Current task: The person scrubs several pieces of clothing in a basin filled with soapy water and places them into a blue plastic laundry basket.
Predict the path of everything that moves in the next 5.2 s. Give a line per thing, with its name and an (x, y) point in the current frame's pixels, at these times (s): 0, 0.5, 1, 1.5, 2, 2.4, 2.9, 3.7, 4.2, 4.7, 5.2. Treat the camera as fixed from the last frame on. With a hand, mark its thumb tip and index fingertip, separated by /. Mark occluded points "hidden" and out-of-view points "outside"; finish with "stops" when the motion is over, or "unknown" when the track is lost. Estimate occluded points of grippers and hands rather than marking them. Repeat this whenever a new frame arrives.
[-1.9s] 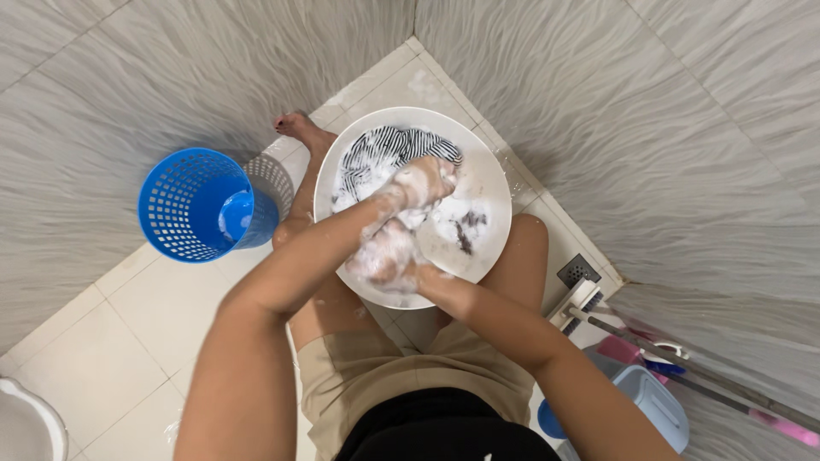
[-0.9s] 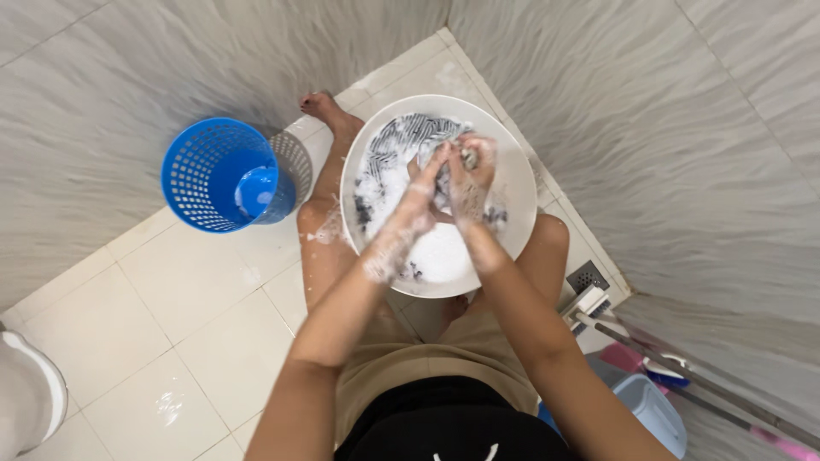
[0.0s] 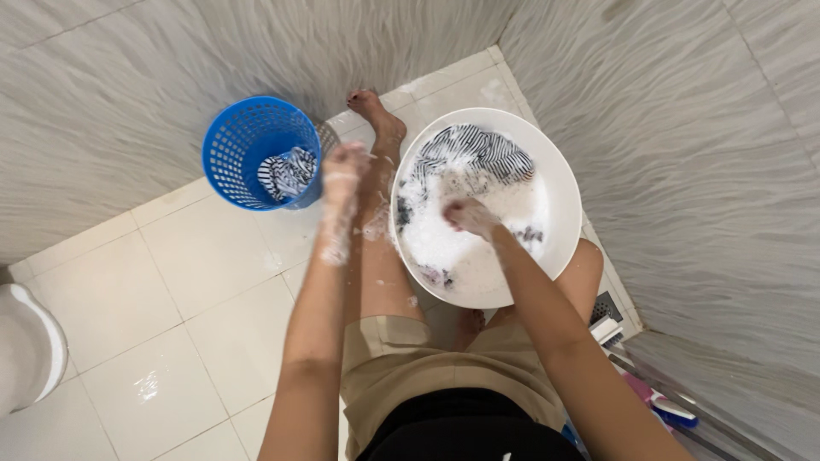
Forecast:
dark brown garment with red patch: hidden hidden hidden (480, 233) (469, 213) (436, 203) (409, 214) (431, 252) (464, 213) (485, 230) (485, 221)
maroon floral garment: (527, 237) (527, 237) (522, 230) (543, 229) (533, 230) (493, 193) (519, 212) (539, 222) stops
left hand: (356, 150)/(358, 147) (463, 246)/(461, 247) (446, 274)/(443, 266) (483, 209)/(492, 208) (481, 191)/(490, 194) (418, 184)/(424, 185) (432, 240)/(428, 232) (476, 254)/(474, 245) (466, 187)/(479, 192) (492, 210)/(494, 213) (460, 237)/(456, 226)
right hand: (445, 213)/(445, 218) (476, 253)/(482, 254) (499, 239)/(504, 238) (524, 221)/(503, 217) (469, 185)/(471, 193) (527, 184)/(522, 185) (467, 239)/(465, 240) (471, 258)/(462, 243) (472, 219)/(473, 196) (499, 184)/(524, 177) (546, 185)/(530, 188)

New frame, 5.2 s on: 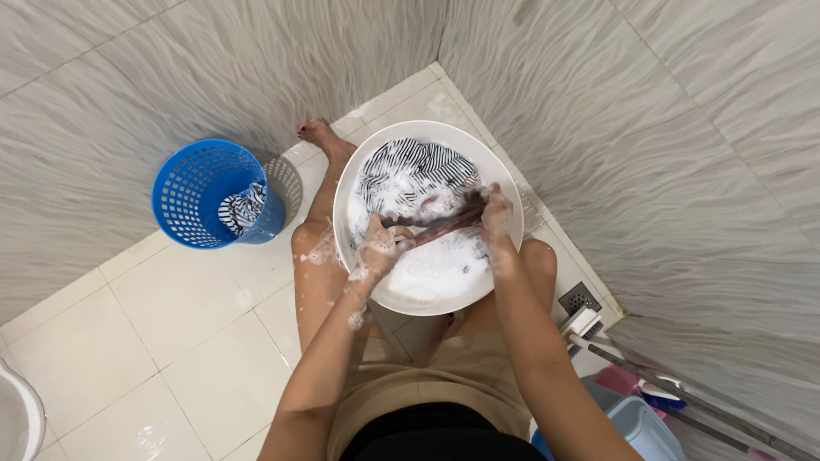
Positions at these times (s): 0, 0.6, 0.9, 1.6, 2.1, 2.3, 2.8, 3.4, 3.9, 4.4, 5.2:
dark brown garment with red patch: (439, 227) (409, 254) (410, 251) (434, 239) (434, 231) (429, 249) (436, 240) (419, 237) (420, 208) (435, 203) (427, 208)
left hand: (413, 246)/(409, 236) (392, 263)/(393, 258) (398, 248)/(402, 245) (432, 203)/(445, 199) (448, 208)/(456, 210) (432, 236)/(426, 231) (382, 224)/(394, 228) (420, 213)/(428, 211) (426, 183)/(441, 182) (406, 189)/(413, 184) (404, 249)/(389, 224)
right hand: (495, 183)/(481, 188) (428, 273)/(433, 271) (414, 255)/(407, 247) (438, 226)/(429, 216) (412, 211)/(410, 207) (450, 196)/(450, 197) (492, 225)/(490, 229) (429, 229)/(428, 218) (404, 193)/(408, 182) (476, 170)/(477, 153) (460, 232)/(450, 219)

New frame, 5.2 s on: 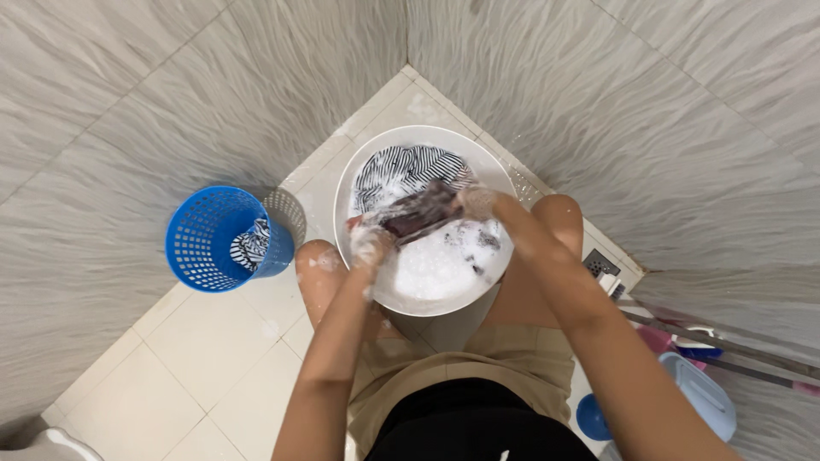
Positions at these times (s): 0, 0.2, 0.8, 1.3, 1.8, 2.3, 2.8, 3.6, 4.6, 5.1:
dark brown garment with red patch: (419, 213) (401, 234) (416, 249) (434, 242) (439, 214) (445, 233) (393, 208) (423, 215) (428, 222) (430, 232)
left hand: (404, 257)/(386, 235) (423, 269)/(408, 249) (446, 278)/(440, 270) (431, 239)/(438, 234) (432, 185)/(442, 191) (451, 218)/(451, 225) (359, 183)/(377, 179) (424, 206)/(428, 216) (437, 192)/(446, 190) (415, 204)/(420, 211)
right hand: (455, 229)/(444, 219) (431, 236)/(430, 230) (431, 232)/(429, 232) (447, 230)/(447, 223) (425, 181)/(429, 180) (445, 146)/(444, 151) (429, 218)/(426, 211) (418, 190)/(425, 181) (405, 219)/(411, 207) (449, 224)/(453, 215)

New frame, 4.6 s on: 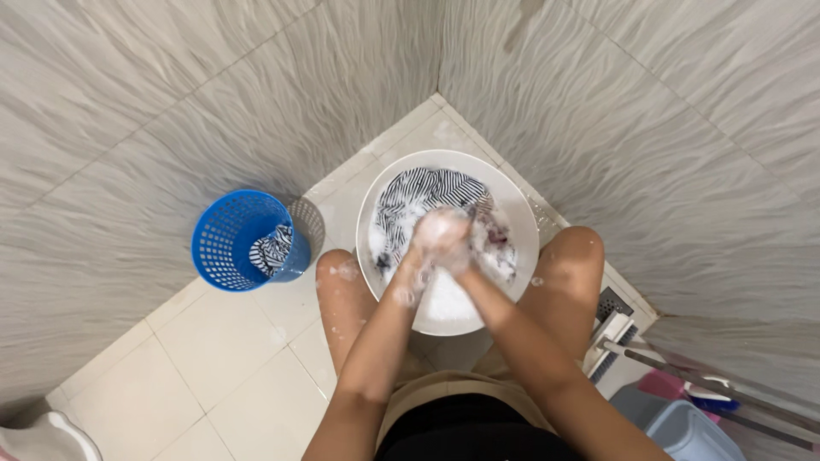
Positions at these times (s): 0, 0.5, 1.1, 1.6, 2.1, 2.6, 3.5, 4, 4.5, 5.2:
dark brown garment with red patch: (442, 236) (444, 246) (449, 233) (462, 238) (420, 221) (434, 232) (447, 242) (446, 246) (453, 246) (445, 243)
left hand: (454, 207)/(463, 207) (433, 217)/(436, 224) (452, 202)/(463, 204) (463, 276)/(454, 279) (420, 199)/(434, 199) (432, 202)/(444, 196) (460, 229)/(452, 235) (424, 214)/(433, 214) (455, 208)/(464, 212) (448, 218)/(457, 217)
right hand: (421, 230)/(428, 220) (464, 240)/(468, 231) (428, 219)/(428, 219) (455, 175)/(451, 176) (446, 235)/(447, 221) (425, 216)/(434, 202) (444, 201)/(444, 204) (460, 220)/(453, 210) (440, 211)/(442, 200) (445, 209)/(447, 212)

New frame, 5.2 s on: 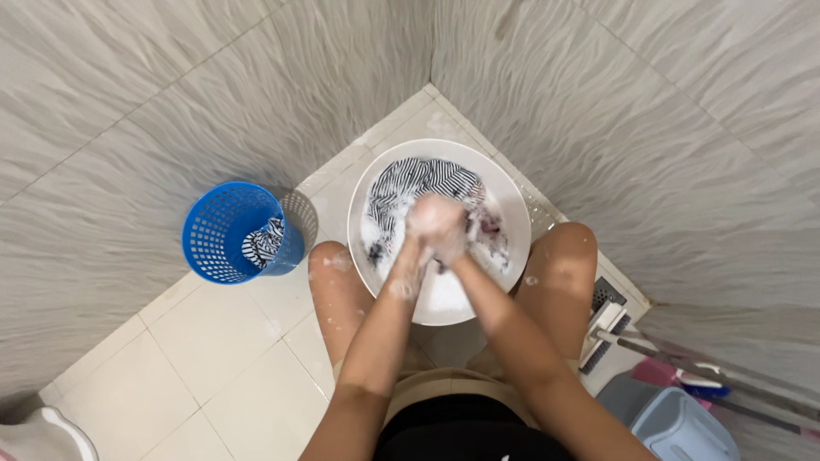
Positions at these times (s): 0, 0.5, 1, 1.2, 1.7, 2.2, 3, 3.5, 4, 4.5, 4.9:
dark brown garment with red patch: (438, 237) (461, 246) (416, 213) (437, 219) (437, 236) (438, 254) (438, 245) (444, 250) (449, 255) (449, 230) (448, 242)
left hand: (441, 212)/(450, 211) (474, 266)/(467, 265) (381, 184)/(395, 183) (428, 205)/(436, 204) (437, 217)/(442, 212) (433, 227)/(436, 228) (444, 215)/(454, 216) (449, 232)/(453, 228) (430, 213)/(443, 215) (451, 207)/(463, 211) (419, 215)/(424, 225)
right hand: (438, 203)/(440, 206) (456, 187)/(455, 174) (449, 209)/(444, 204) (421, 203)/(421, 206) (433, 205)/(436, 210) (454, 247)/(443, 233) (418, 231)/(423, 215) (450, 214)/(446, 206) (459, 229)/(455, 228) (436, 214)/(437, 214) (483, 221)/(475, 213)

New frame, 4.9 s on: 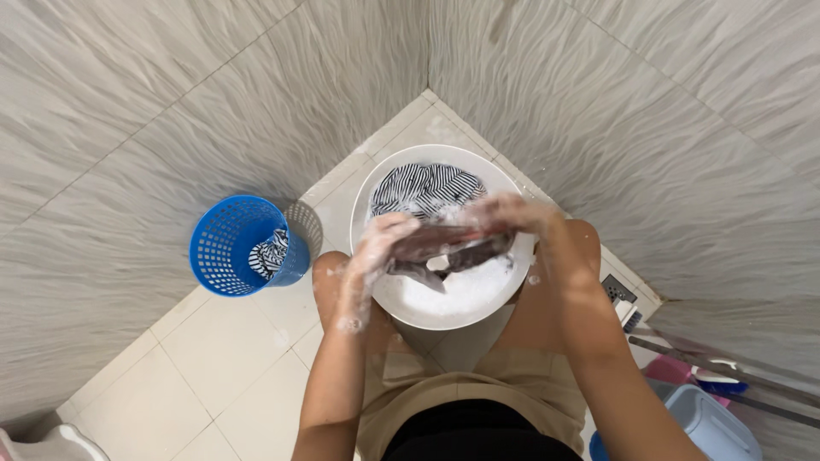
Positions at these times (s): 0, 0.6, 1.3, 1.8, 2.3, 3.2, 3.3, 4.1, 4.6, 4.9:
dark brown garment with red patch: (448, 246) (446, 245) (451, 239) (411, 244) (435, 245) (440, 242) (446, 243) (449, 239) (443, 255) (425, 230)
left hand: (418, 221)/(423, 230) (443, 209)/(456, 215) (458, 206)/(462, 208) (419, 209)/(431, 210) (434, 222)/(446, 221) (420, 234)/(433, 224) (439, 231)/(445, 219) (441, 205)/(443, 197) (456, 228)/(459, 226) (375, 206)/(387, 199)
right hand: (483, 223)/(475, 216) (435, 207)/(432, 208) (449, 246)/(436, 224) (401, 227)/(406, 208) (437, 210)/(440, 193) (459, 237)/(450, 214) (441, 249)/(433, 213) (429, 193)/(436, 183) (444, 204)/(436, 193) (460, 241)/(454, 230)

